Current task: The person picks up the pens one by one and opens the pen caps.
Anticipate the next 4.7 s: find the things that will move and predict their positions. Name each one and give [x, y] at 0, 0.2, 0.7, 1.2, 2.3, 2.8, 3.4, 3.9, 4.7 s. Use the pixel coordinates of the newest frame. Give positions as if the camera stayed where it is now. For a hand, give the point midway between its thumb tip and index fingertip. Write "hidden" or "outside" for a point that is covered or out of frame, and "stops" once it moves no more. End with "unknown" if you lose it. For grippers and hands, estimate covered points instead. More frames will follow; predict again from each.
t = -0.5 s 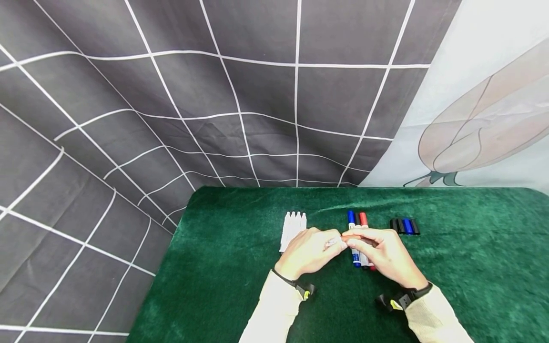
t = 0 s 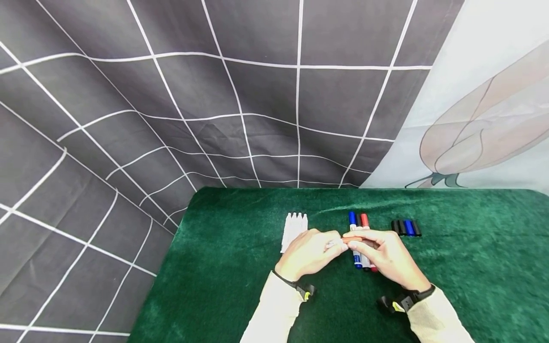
white marker body with red end: [333, 244] [331, 242] [330, 239] [327, 234] [291, 209] [277, 211] [276, 215] [278, 219] [281, 223]
red marker cap: [351, 239] [350, 236] [349, 232] [356, 226] [393, 209] [408, 209] [418, 214] [426, 221] [421, 224]
left hand: [345, 250] [343, 249] [344, 244] [335, 239] [296, 209] [280, 212] [280, 218] [280, 222] [284, 227]
right hand: [352, 241] [351, 236] [353, 233] [361, 225] [400, 205] [415, 206] [423, 216] [437, 225] [433, 227]

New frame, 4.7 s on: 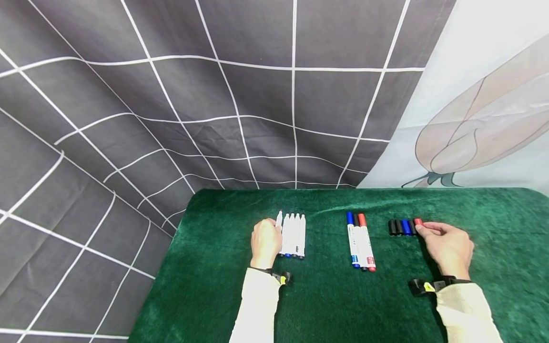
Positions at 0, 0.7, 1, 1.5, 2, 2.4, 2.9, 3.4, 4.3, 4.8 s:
white marker body with red end: [279, 224] [280, 226] [280, 225] [279, 230] [278, 235] stops
white marker body with blue end: [353, 246] [353, 246] [353, 246] [353, 246] [353, 246] [353, 246] [352, 239] [353, 239] [345, 238] [340, 230]
left hand: [281, 228] [281, 228] [281, 227] [289, 218] [323, 226] [353, 243] [364, 253] [371, 259] [350, 254] [340, 239]
right hand: [429, 226] [428, 227] [428, 226] [422, 221] [395, 221] [382, 224] [379, 223] [378, 224] [378, 225] [377, 220]

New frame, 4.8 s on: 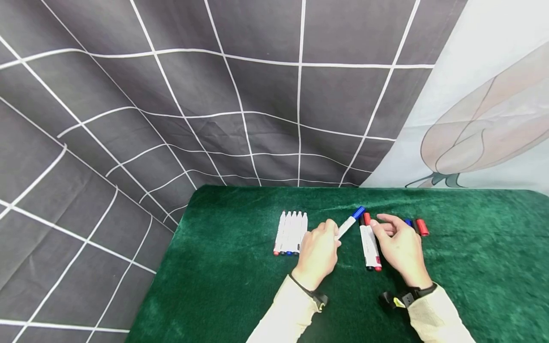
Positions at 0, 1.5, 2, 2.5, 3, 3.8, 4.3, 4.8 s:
white marker body with blue end: [343, 229] [341, 234] [341, 237] [342, 239] [340, 240] [337, 240] [335, 239] [328, 234]
blue marker cap: [359, 212] [353, 234] [354, 236] [352, 238] [352, 238] [350, 238] [350, 236] [367, 230]
right hand: [380, 219] [357, 232] [358, 236] [357, 236] [358, 235] [355, 235] [357, 234] [367, 231]

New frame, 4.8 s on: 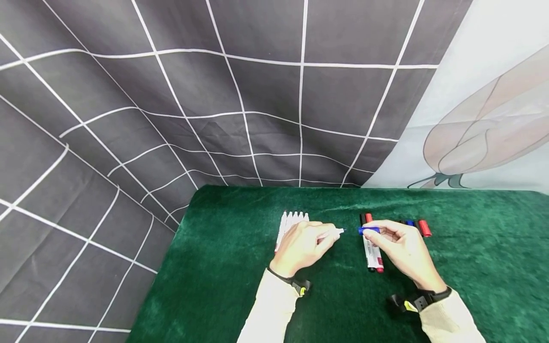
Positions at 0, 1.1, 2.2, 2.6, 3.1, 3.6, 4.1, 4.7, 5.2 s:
white marker body with blue end: [329, 234] [312, 213] [285, 211] [277, 214] [275, 218] [276, 219] [278, 220] [278, 220] hidden
blue marker cap: [369, 231] [384, 217] [410, 220] [420, 220] [434, 221] [434, 223] stops
left hand: [336, 241] [319, 215] [288, 212] [280, 217] [278, 222] [279, 226] [279, 228] [280, 228] [292, 214]
right hand: [369, 232] [387, 210] [418, 218] [429, 219] [445, 223] [446, 226] [444, 228] [444, 228] [448, 222]

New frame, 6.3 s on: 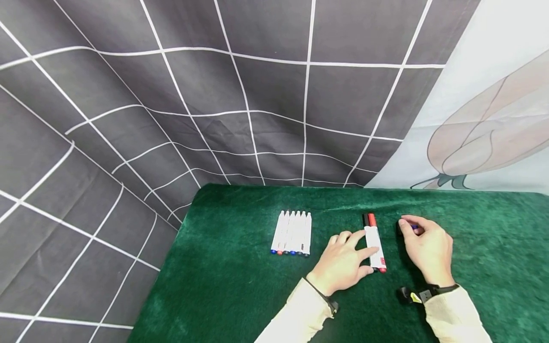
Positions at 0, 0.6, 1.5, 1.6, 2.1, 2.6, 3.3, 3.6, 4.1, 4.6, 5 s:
white marker body with black end: [371, 244] [363, 244] [344, 231] [345, 233] [339, 235] [340, 237] [342, 239] stops
black marker cap: [365, 220] [366, 222] [363, 217] [369, 222] [363, 237] [356, 239] stops
left hand: [381, 260] [374, 263] [335, 242] [333, 242] [326, 234] [342, 235] [354, 241] [352, 242] [350, 248] stops
right hand: [408, 219] [402, 220] [383, 223] [379, 224] [365, 234] [360, 239] stops

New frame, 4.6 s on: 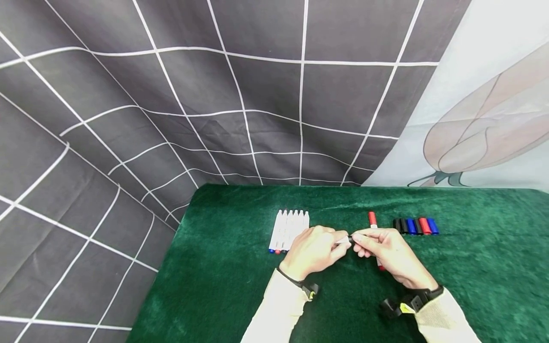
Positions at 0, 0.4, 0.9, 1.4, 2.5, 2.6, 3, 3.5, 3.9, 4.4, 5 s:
white marker body with black end: [341, 241] [339, 241] [337, 241] [336, 240] [333, 239] [333, 239] [330, 237] [329, 234] [323, 229] [314, 219] [300, 214]
black marker cap: [352, 239] [351, 239] [349, 239] [349, 237] [351, 236] [351, 236] [350, 234] [354, 229] [365, 225] [385, 217] [393, 215]
left hand: [346, 248] [344, 248] [342, 249] [343, 248] [342, 248] [342, 248] [339, 245] [344, 239] [337, 233] [324, 221] [310, 214]
right hand: [357, 240] [356, 239] [353, 240] [353, 239] [351, 238] [351, 239] [349, 236] [353, 230] [365, 226] [387, 210] [399, 215]

